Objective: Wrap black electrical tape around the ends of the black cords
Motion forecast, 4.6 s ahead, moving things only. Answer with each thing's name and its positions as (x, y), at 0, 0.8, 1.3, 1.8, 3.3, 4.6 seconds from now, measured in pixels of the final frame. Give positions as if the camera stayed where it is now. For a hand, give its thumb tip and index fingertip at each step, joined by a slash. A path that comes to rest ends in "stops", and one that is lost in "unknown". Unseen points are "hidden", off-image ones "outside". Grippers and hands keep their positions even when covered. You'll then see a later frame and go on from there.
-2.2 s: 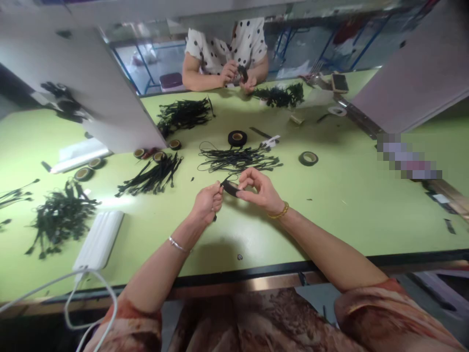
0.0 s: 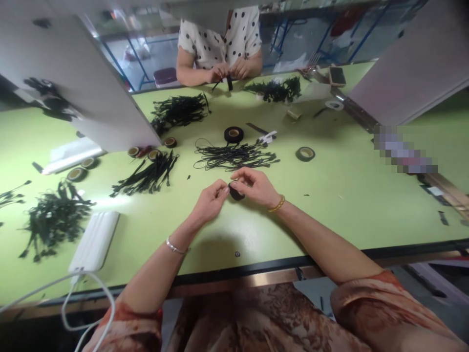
black electrical tape roll: (237, 192) (233, 186) (235, 185) (236, 178) (236, 187) (238, 193)
thin black cord: (226, 188) (223, 194) (222, 196) (223, 192) (221, 199) (225, 189)
left hand: (229, 189)/(226, 196) (227, 191)/(227, 195) (233, 197)/(229, 201) (227, 191)/(226, 199) (237, 203)/(233, 205) (228, 190)/(226, 194)
right hand: (231, 185)/(232, 182) (237, 171)/(242, 174) (228, 184)/(237, 175) (238, 182)/(248, 169) (231, 183)/(239, 174) (231, 192)/(229, 191)

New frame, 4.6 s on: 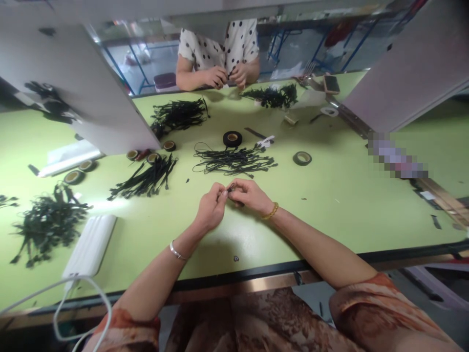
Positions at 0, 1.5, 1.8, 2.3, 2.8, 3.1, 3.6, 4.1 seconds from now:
thin black cord: (224, 193) (220, 198) (221, 197) (220, 186) (218, 185) (222, 189) stops
left hand: (227, 193)/(225, 197) (224, 194)/(220, 203) (225, 195)/(220, 204) (220, 183)/(215, 195) (218, 180)/(216, 196) (227, 186)/(220, 200) (227, 193)/(223, 200) (225, 193)/(219, 204)
right hand: (230, 196)/(228, 194) (225, 201)/(226, 199) (225, 200)/(228, 200) (229, 190)/(229, 192) (224, 191)/(224, 182) (222, 190)/(229, 195) (227, 187)/(227, 190) (229, 178)/(237, 190)

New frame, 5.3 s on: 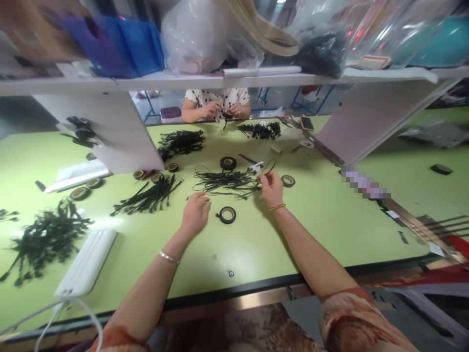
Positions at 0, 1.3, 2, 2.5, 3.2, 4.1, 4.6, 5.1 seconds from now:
thin black cord: (258, 180) (259, 178) (238, 189) (232, 199) (229, 196) (233, 197) (237, 194) (210, 189)
left hand: (209, 202)/(210, 202) (215, 205)/(217, 203) (227, 210)/(226, 201) (221, 204)/(220, 204) (225, 208)/(219, 195) (228, 208)/(226, 215) (224, 207)/(225, 210) (212, 201)/(212, 198)
right hand: (261, 175)/(262, 176) (258, 173)/(259, 178) (237, 188)/(238, 191) (232, 193)/(233, 197) (224, 204)/(225, 205) (229, 196)/(230, 199) (241, 185)/(243, 187) (224, 204)/(228, 204)

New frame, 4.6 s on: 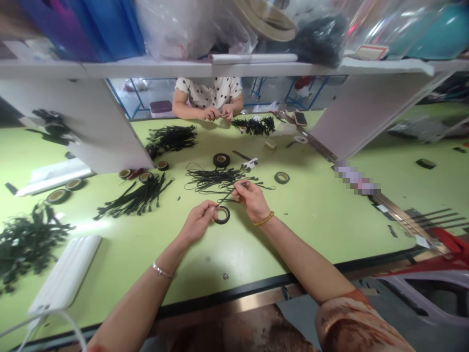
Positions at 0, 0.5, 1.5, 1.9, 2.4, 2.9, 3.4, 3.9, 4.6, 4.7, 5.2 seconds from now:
black electrical tape roll: (221, 215) (221, 215) (213, 207) (215, 207) (214, 205) (217, 205) (216, 203) (220, 202) (219, 204) (219, 205) (215, 211)
thin black cord: (230, 194) (202, 189) (212, 198) (216, 199) (216, 200) (220, 198) (228, 194) (234, 203) (234, 215) (232, 216) (221, 212)
left hand: (217, 207)/(218, 211) (204, 201)/(204, 198) (211, 206)/(208, 204) (214, 205)/(210, 206) (213, 206)/(206, 202) (214, 208)/(213, 207) (211, 207)/(209, 209) (216, 210)/(213, 207) (217, 213)/(214, 217) (217, 217)/(213, 220) (205, 206)/(202, 212)
right hand: (234, 185)/(237, 186) (217, 204)/(221, 204) (217, 209)/(215, 207) (216, 208)/(218, 205) (214, 210)/(218, 207) (214, 210)/(219, 204) (251, 179)/(220, 189) (222, 200)/(223, 193) (220, 208)/(222, 195) (221, 208)/(222, 196) (215, 220)/(219, 213)

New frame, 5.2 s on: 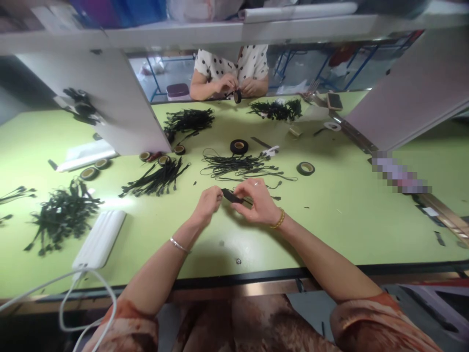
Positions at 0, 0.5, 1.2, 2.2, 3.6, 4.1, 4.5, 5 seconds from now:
black electrical tape roll: (232, 197) (229, 194) (233, 198) (238, 189) (240, 211) (240, 190) (242, 192) (240, 208)
thin black cord: (237, 198) (239, 189) (243, 198) (244, 201) (243, 202) (242, 201) (228, 193) (238, 200)
left hand: (221, 192)/(217, 197) (227, 190)/(225, 198) (233, 198)/(228, 200) (234, 201)/(231, 204) (239, 205)/(232, 211) (239, 206)/(235, 211) (227, 190)/(221, 202) (238, 204)/(235, 211)
right hand: (231, 206)/(235, 199) (236, 194)/(235, 187) (235, 198)/(244, 205) (237, 189)/(246, 182) (236, 190)/(243, 192) (237, 189)/(246, 180) (241, 195)/(246, 187) (236, 195)/(238, 197)

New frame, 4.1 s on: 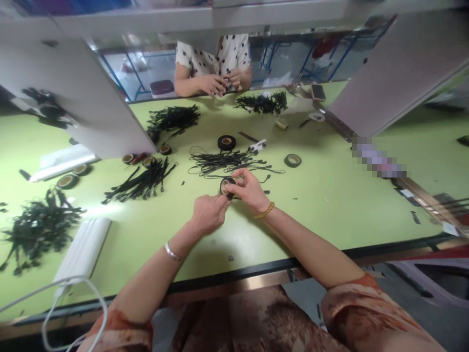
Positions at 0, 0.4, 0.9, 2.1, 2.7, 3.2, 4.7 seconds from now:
black electrical tape roll: (228, 188) (229, 189) (230, 205) (228, 195) (230, 202) (228, 186) (232, 208)
thin black cord: (232, 198) (217, 192) (228, 198) (217, 194) (227, 197) stops
left hand: (229, 203)/(225, 209) (215, 189)/(210, 201) (227, 202)/(225, 209) (217, 190)/(207, 200) (229, 203)/(225, 204) (221, 200)/(223, 201) (226, 201)/(225, 202)
right hand: (224, 186)/(234, 177) (228, 193)/(233, 184) (224, 192)/(227, 194) (230, 203)/(237, 197) (221, 194)/(223, 196) (224, 189)/(236, 180) (227, 192)/(233, 195)

